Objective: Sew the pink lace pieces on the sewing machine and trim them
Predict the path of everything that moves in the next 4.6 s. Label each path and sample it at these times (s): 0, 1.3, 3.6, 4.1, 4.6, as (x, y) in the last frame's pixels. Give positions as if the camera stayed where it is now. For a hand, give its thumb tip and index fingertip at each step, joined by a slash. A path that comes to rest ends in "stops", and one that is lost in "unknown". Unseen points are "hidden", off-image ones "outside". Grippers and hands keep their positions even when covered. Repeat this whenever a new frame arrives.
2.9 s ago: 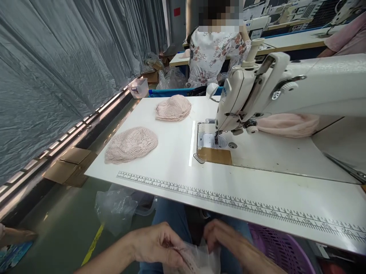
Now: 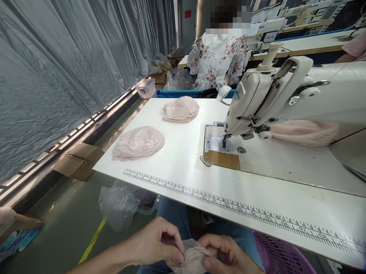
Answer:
pink lace piece with sheer mesh: (192, 257) (192, 259) (191, 256) (190, 257) (195, 265)
left hand: (188, 264)/(185, 260) (185, 265)/(190, 261) (177, 266)/(178, 259) (176, 264)/(183, 260) (177, 268)/(185, 271)
right hand: (202, 259)/(196, 260) (204, 251)/(207, 269) unknown

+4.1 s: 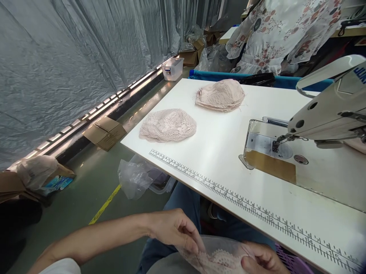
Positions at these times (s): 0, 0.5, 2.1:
pink lace piece with sheer mesh: (216, 257) (219, 266) (207, 268)
left hand: (203, 261)/(204, 254) (204, 265)/(206, 266) (210, 273)/(205, 267)

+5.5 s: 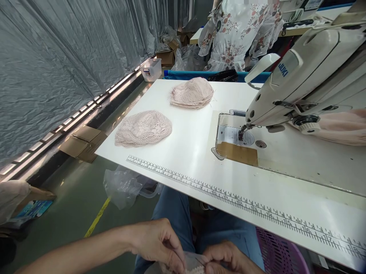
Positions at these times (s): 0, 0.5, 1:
pink lace piece with sheer mesh: (193, 265) (182, 238) (145, 167)
left hand: outside/(188, 272) (166, 267)/(178, 247) (105, 180)/(134, 186)

